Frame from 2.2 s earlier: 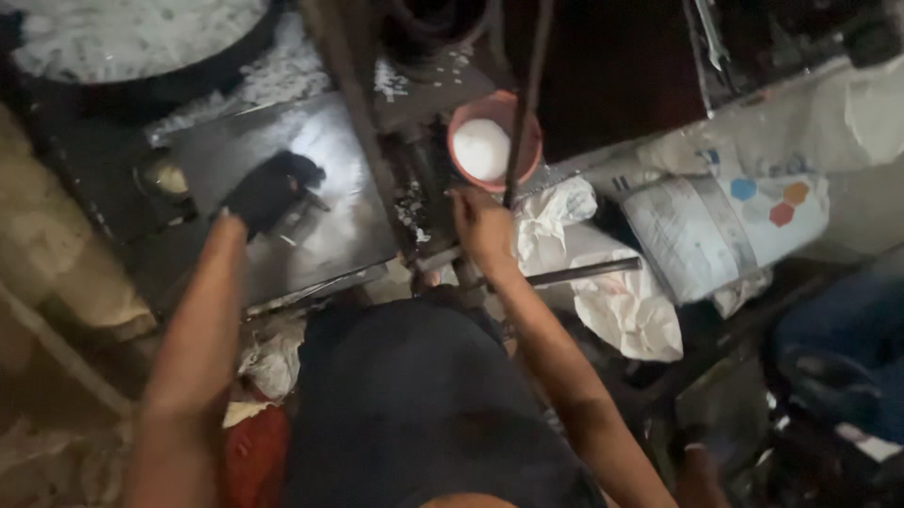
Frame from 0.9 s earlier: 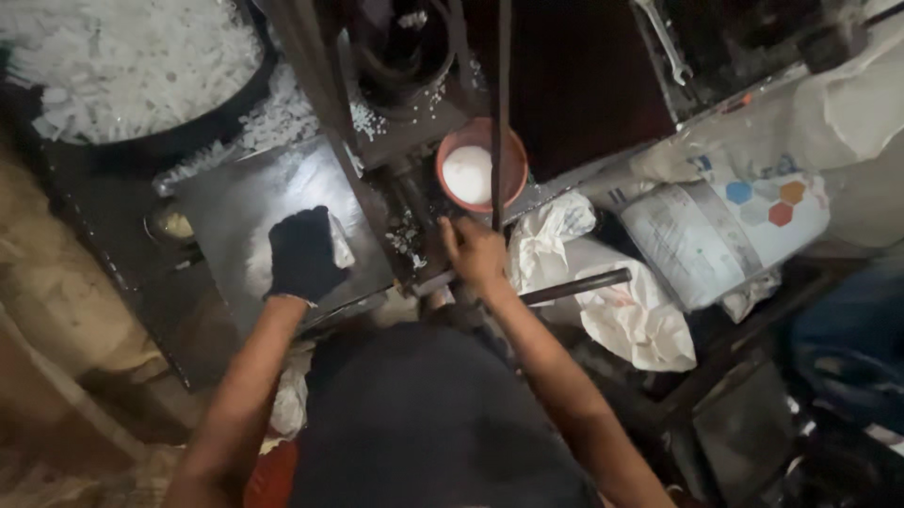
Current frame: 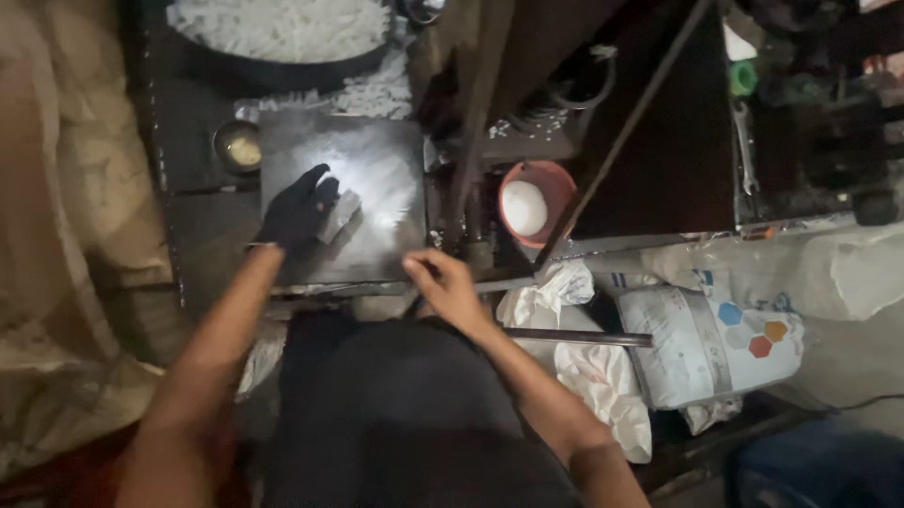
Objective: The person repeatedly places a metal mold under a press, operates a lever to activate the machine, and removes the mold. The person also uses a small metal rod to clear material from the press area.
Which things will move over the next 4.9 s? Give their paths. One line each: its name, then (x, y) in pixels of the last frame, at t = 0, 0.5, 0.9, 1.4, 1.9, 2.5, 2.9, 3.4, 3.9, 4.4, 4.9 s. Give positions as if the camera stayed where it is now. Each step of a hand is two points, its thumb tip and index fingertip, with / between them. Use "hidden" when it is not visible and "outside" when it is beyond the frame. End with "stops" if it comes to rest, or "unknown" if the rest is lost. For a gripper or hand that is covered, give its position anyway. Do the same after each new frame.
metal mold block with pins: (339, 216) (337, 216) (336, 218) (326, 209) (311, 203) (325, 221) (352, 215) (352, 215) (352, 215) (339, 210) (346, 215)
flat metal mold plate: hidden hidden hidden hidden hidden hidden hidden hidden (379, 224) (353, 226) (358, 235)
white molded plastic piece: hidden hidden (374, 244) (338, 150) hidden hidden hidden hidden hidden hidden hidden
left hand: (331, 188)/(325, 169) (320, 184)/(327, 184) (320, 201)/(316, 187) (324, 253)/(294, 207) (330, 247)/(287, 198) (337, 239)/(314, 231) (409, 234)/(406, 229) (442, 180)/(435, 167) (367, 253)/(353, 232) (327, 214)/(323, 196) (327, 193)/(322, 200)
right hand: (412, 270)/(409, 267) (358, 230)/(355, 236) (388, 252)/(384, 255) (362, 133)/(357, 139) (331, 153)/(313, 123) (346, 219)/(332, 200) (504, 228)/(509, 222) (492, 230)/(502, 244) (416, 262)/(414, 247) (350, 228)/(372, 203) (462, 264)/(458, 255)

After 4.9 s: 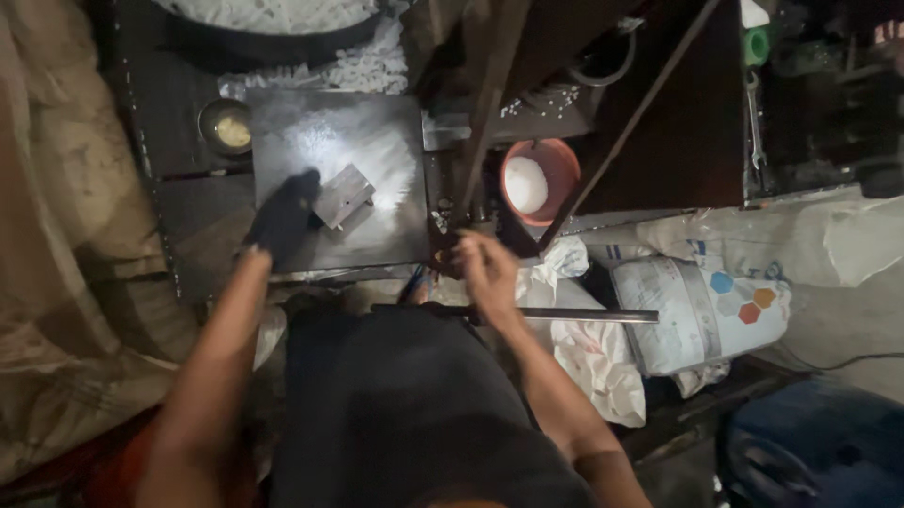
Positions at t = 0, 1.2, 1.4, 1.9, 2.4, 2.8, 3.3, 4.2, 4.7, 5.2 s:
metal mold block with pins: (342, 195) (427, 107) (426, 110) (423, 116) stops
metal T-bar clamp handle: (525, 312) (525, 312) (525, 312) (525, 312) (455, 299) (479, 310) stops
left hand: (321, 172)/(315, 179) (432, 127)/(416, 106) (445, 119)/(435, 97) (379, 167)/(389, 165) (344, 295)/(342, 286) (396, 335)/(389, 319) (379, 341)/(377, 328) (457, 200)/(459, 194) (443, 207)/(440, 213) (458, 206)/(459, 218)
right hand: (467, 244)/(462, 233) (498, 200)/(500, 202) (501, 201)/(503, 206) (520, 247)/(525, 243) (466, 308)/(469, 310) (593, 297)/(571, 284) (622, 245)/(628, 261) outside outside outside

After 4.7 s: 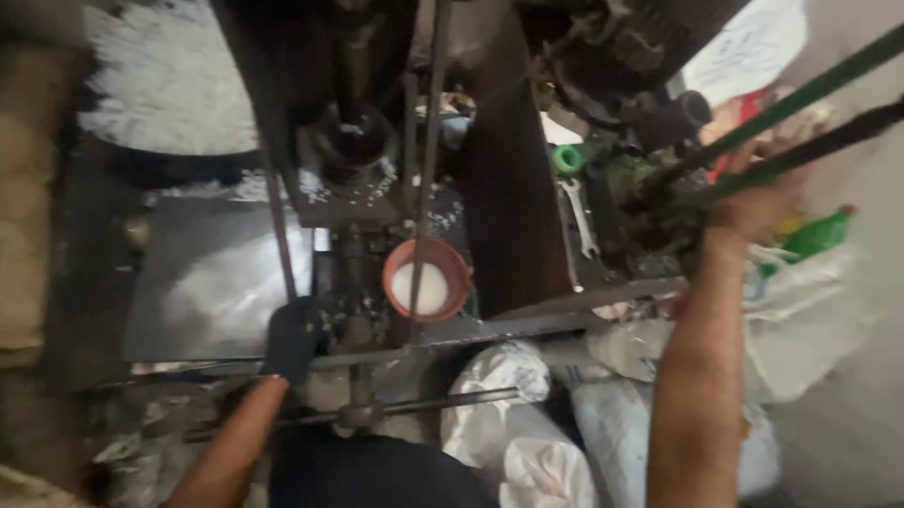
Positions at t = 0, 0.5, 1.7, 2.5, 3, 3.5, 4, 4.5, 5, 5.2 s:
metal T-bar clamp handle: (357, 415) (357, 415) (357, 415) (357, 415) (379, 410) (378, 400) (391, 391) stops
short dark control lever: (727, 226) (752, 210) (763, 221) (767, 268) (791, 213) stops
left hand: (316, 304)/(320, 311) (325, 302)/(334, 314) (329, 299)/(334, 309) (330, 317)/(326, 299) (282, 421)/(278, 403) (282, 421)/(274, 413) (248, 413)/(247, 405) (213, 376)/(222, 376) (331, 252)/(323, 231) (344, 242)/(332, 223)
right hand: (767, 140)/(777, 137) (768, 137)/(765, 140) (734, 164)/(756, 178) (801, 250)/(792, 259) (544, 365)/(522, 362) (548, 359)/(537, 376) (266, 444)/(265, 446) (231, 418)/(241, 415) (391, 239)/(399, 234) (395, 237)/(388, 232)

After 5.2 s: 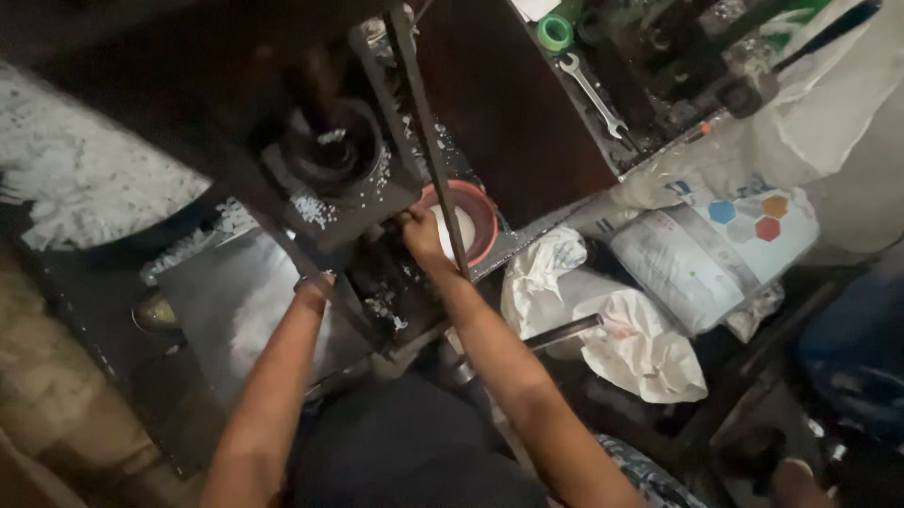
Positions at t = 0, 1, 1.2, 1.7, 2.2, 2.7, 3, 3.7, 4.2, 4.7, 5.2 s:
metal mold block with pins: (330, 224) (330, 224) (274, 308) (244, 323) (244, 323) (244, 323) (254, 307) (286, 328) (304, 311) (257, 319) (255, 332)
flat metal mold plate: hidden (262, 341) (269, 337) (290, 337) (302, 295) (313, 254) (320, 230) (320, 230) (320, 230) hidden hidden
left hand: (348, 237)/(325, 222) (242, 356)/(217, 346) (229, 390)/(223, 382) (288, 405)/(267, 369) (321, 272)/(305, 260) (336, 243)/(326, 239) (274, 317)/(251, 289) (266, 311)/(284, 301) (312, 326)/(296, 273) (257, 351)/(225, 282) (225, 320)/(224, 306)
right hand: (396, 210)/(387, 206) (298, 366)/(298, 326) (253, 363)/(278, 291) (278, 372)/(293, 302) (409, 286)/(411, 279) (406, 284)/(408, 276) (404, 282)/(407, 277) (410, 285)/(414, 280) (409, 287)/(412, 281) (363, 332)/(362, 323) (284, 324)/(286, 329)

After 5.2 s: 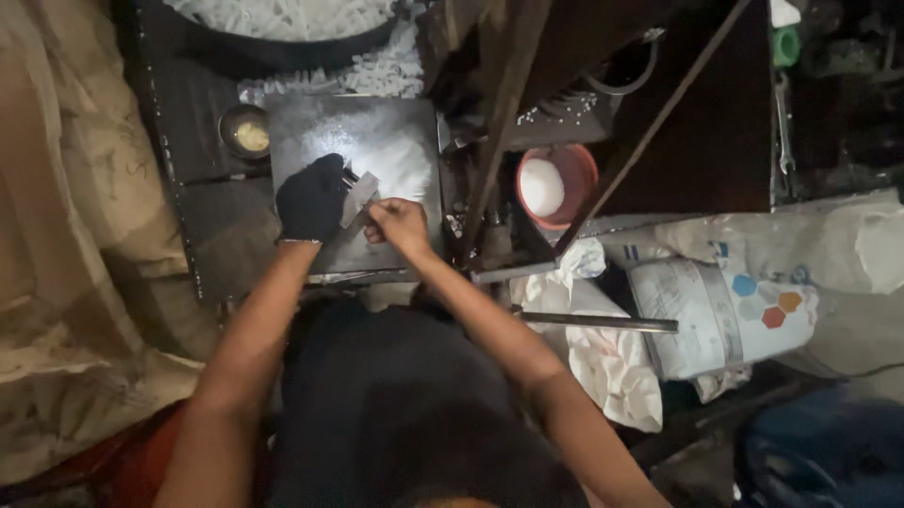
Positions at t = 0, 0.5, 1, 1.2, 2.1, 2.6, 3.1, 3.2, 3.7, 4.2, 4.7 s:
metal mold block with pins: (357, 196) (344, 198) (342, 192) (345, 194) (345, 194) (345, 194) (345, 194) (345, 194) (353, 182) (398, 151) (436, 112)
flat metal mold plate: hidden hidden hidden hidden hidden hidden (412, 202) (394, 213) (359, 204) (405, 170) hidden
white molded plastic piece: hidden (371, 223) (313, 129) (291, 31) hidden hidden hidden hidden hidden hidden hidden
left hand: (340, 172)/(342, 158) (310, 170)/(316, 166) (324, 237)/(295, 192) (330, 240)/(290, 188) (367, 244)/(352, 236) (446, 157)/(435, 153) (403, 223)/(391, 202) (379, 243)/(367, 219) (349, 206)/(329, 175) (396, 184)/(378, 138) (441, 131)/(413, 104)
right hand: (371, 204)/(368, 211) (395, 237)/(389, 241) (338, 106)/(335, 114) (297, 39)/(297, 43) (391, 240)/(389, 226) (510, 213)/(513, 212) (446, 252)/(445, 226) (411, 243)/(428, 202) (367, 194)/(386, 179) (507, 215)/(513, 221) (507, 201)/(511, 209)

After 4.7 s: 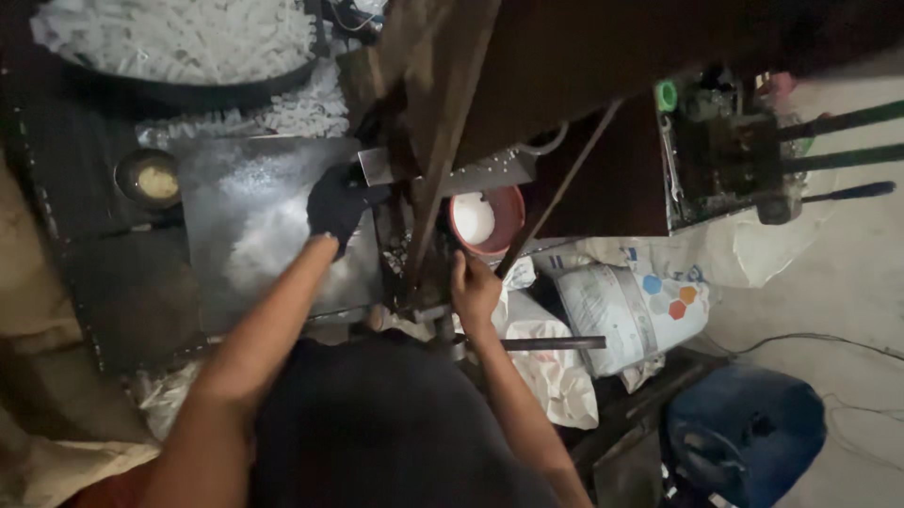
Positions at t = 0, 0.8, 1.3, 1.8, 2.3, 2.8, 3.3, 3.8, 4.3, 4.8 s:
metal mold block with pins: (379, 167) (389, 184) stops
metal T-bar clamp handle: (466, 344) (466, 344) (434, 346) (447, 347) (451, 358) (471, 344) (466, 357) stops
short dark control lever: (850, 193) (850, 193) (850, 193) (850, 193) (850, 193) (850, 193) (876, 169) (862, 172) (873, 172) (859, 165)
left hand: (386, 189)/(355, 161) (355, 203)/(361, 198) (307, 355)/(305, 346) (370, 389)/(356, 377) (357, 395)/(350, 383) (404, 306)/(399, 271) (431, 270)/(432, 262) (424, 261)/(428, 270) stops
right hand: (460, 252)/(463, 258) (479, 286)/(481, 284) (453, 332)/(448, 336) (622, 315)/(597, 297) (582, 275)/(583, 293) (576, 271)/(574, 275) outside/(889, 117) (897, 105)/(886, 123) outside/(900, 100) (894, 96)/(870, 119)

